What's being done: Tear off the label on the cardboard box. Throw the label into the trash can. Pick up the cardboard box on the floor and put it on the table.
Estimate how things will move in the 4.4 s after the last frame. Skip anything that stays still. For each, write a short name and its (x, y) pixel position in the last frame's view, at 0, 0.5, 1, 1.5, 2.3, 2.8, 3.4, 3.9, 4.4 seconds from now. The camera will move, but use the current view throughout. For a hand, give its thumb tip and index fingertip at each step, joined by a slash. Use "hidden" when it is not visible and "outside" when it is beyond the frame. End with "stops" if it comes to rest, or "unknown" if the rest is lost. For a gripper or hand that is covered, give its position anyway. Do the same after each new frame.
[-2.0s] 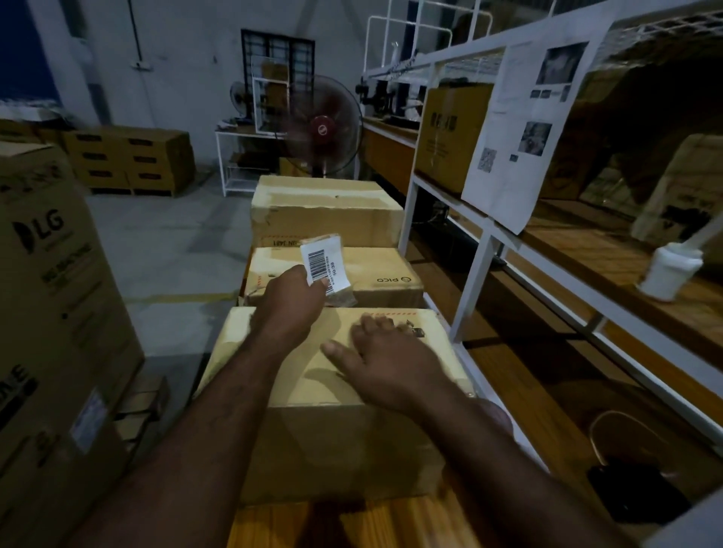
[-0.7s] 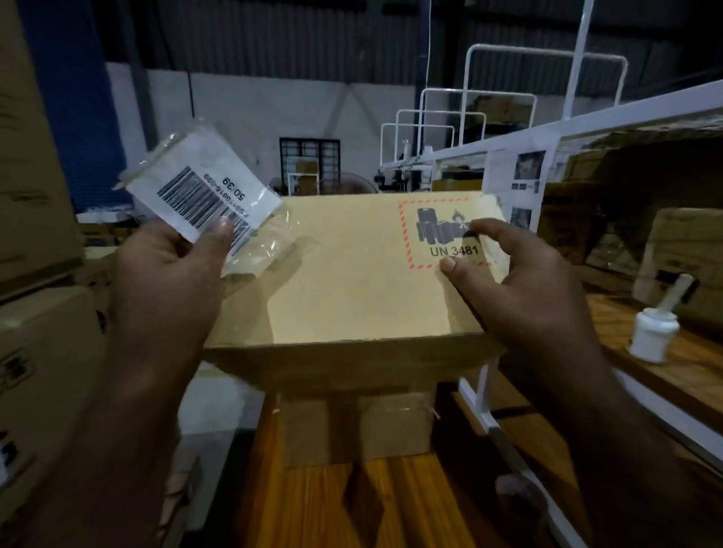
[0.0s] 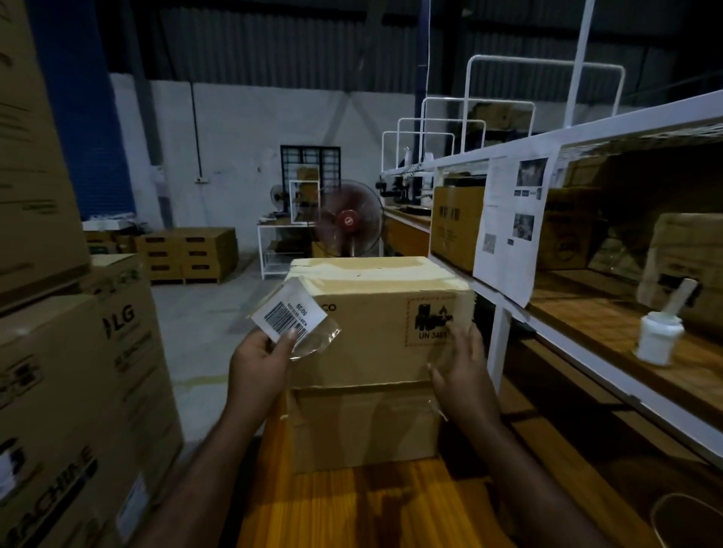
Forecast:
barcode label with clear tape: (291, 316) (310, 364) (232, 435) outside hidden outside outside outside hidden
left hand: (290, 331)/(294, 329) (309, 383)/(312, 375) (236, 460)/(233, 472) outside unknown
right hand: (429, 364)/(450, 321) (358, 363)/(361, 350) (272, 433)/(267, 433) outside unknown

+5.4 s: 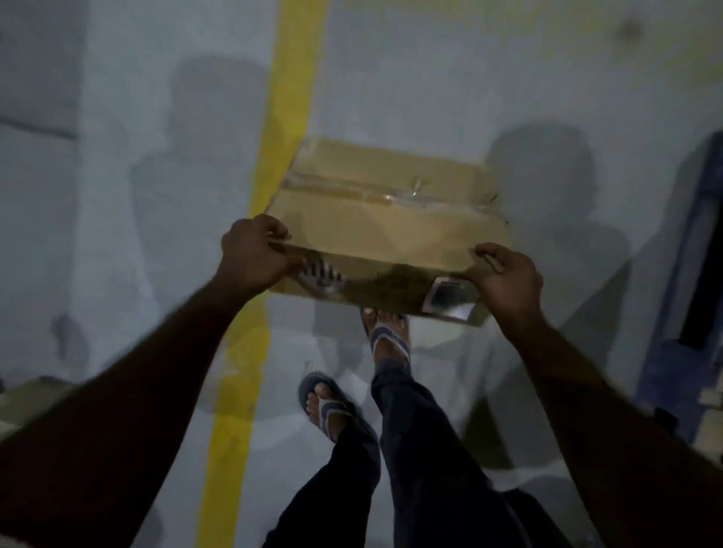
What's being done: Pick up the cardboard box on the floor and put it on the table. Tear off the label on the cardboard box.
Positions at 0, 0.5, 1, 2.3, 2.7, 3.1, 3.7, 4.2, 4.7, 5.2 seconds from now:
lithium-ion battery cardboard box: (384, 229) (159, 395) hidden hidden hidden hidden hidden hidden hidden hidden
white barcode label marked 50-21: (451, 297) (375, 324) hidden hidden hidden hidden hidden hidden hidden hidden
left hand: (310, 262)/(286, 238) outside unknown

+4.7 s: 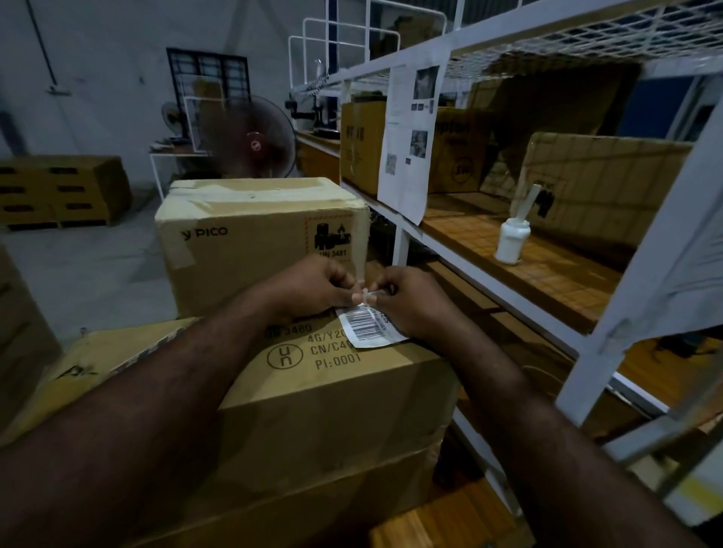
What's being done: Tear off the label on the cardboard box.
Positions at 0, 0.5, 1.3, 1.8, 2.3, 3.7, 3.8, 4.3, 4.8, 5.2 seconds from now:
white barcode label marked 50-21: (369, 321) (373, 321) (379, 317) (381, 318) (383, 317) (371, 285) (371, 282) (357, 256) (350, 253) (350, 255)
left hand: (363, 297)/(360, 301) (370, 289)/(370, 293) (368, 309)/(358, 305) (359, 311)/(362, 291) (364, 323)/(367, 320) (352, 297)/(362, 295) (354, 290)/(363, 289) (347, 262)/(351, 254) (339, 258)/(347, 258) (339, 261)/(348, 261)
right hand: (359, 294)/(366, 298) (367, 302)/(370, 299) (383, 319)/(380, 300) (389, 310)/(376, 292) (392, 306)/(381, 288) (396, 295)/(404, 302) (396, 292)/(403, 298) (384, 354)/(390, 360) (335, 352)/(341, 341) (315, 328)/(339, 345)

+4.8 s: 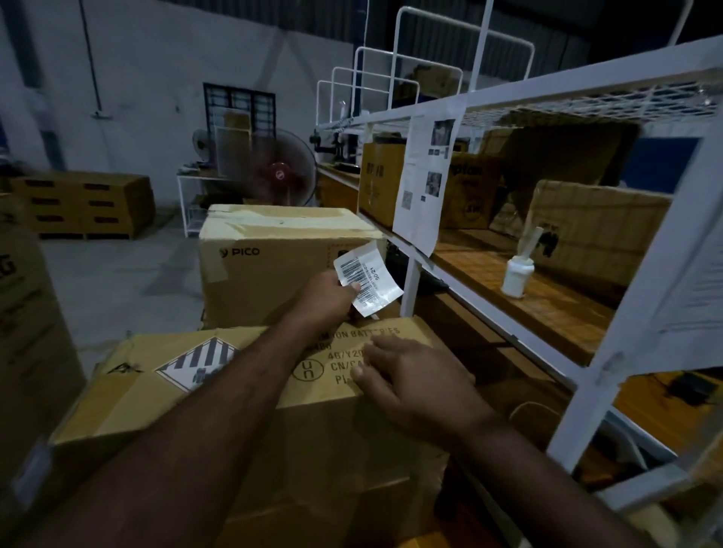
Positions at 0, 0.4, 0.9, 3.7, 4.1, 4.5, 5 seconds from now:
lithium-ion battery cardboard box: (265, 407) (265, 407) (265, 407) (278, 129) (276, 48) (213, 176) (230, 201)
white barcode label marked 50-21: (368, 278) (368, 280) (368, 279) hidden hidden (393, 174) (295, 171)
right hand: (353, 364)/(357, 357) (336, 343)/(354, 361) (329, 348)/(353, 362) (447, 40)/(476, 27) outside unknown

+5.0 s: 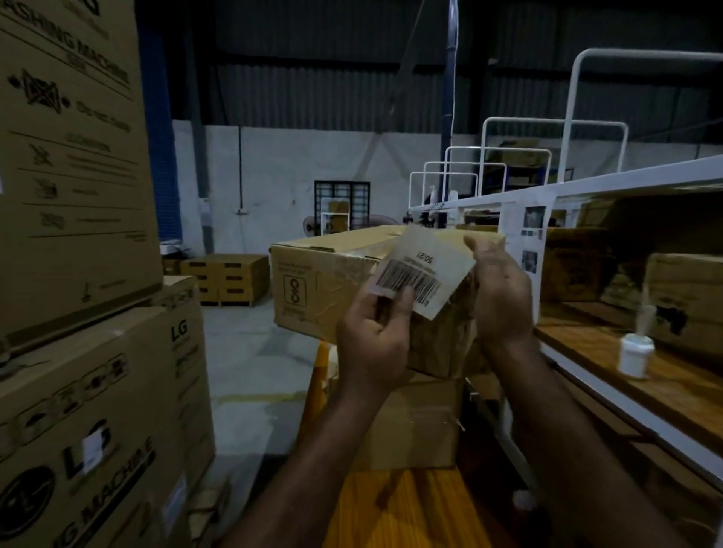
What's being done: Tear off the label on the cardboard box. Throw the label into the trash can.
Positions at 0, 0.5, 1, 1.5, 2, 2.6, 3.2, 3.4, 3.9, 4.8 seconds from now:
lithium-ion battery cardboard box: (378, 294) (367, 305) hidden hidden hidden hidden hidden hidden hidden hidden
white barcode label marked 50-21: (420, 271) (337, 326) outside hidden hidden hidden hidden hidden hidden hidden
left hand: (406, 292)/(404, 279) (321, 355)/(319, 336) outside unknown
right hand: (483, 240)/(461, 241) (370, 327)/(386, 306) outside/(87, 541) unknown

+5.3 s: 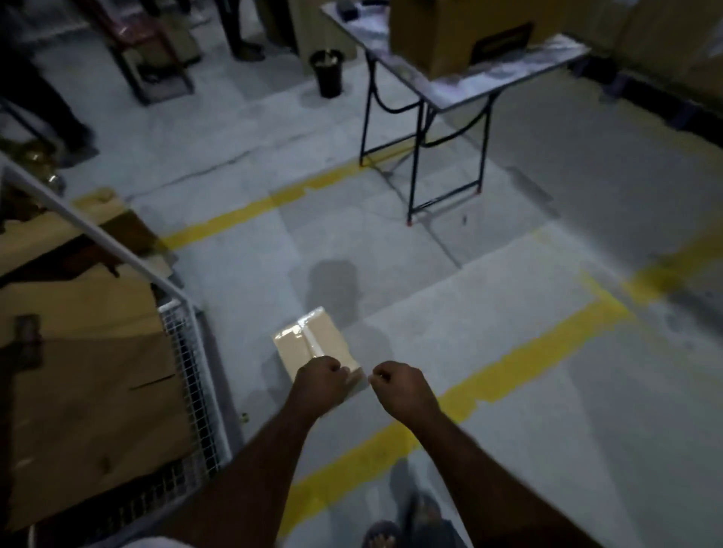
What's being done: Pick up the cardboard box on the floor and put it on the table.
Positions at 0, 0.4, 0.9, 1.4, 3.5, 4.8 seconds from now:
left hand: (346, 368)/(334, 388) (311, 321)/(308, 334) (303, 358)/(287, 364) (297, 337)/(288, 343) unknown
right hand: (374, 379)/(372, 380) (337, 318)/(343, 317) (323, 343)/(332, 332) (328, 321)/(340, 314) unknown

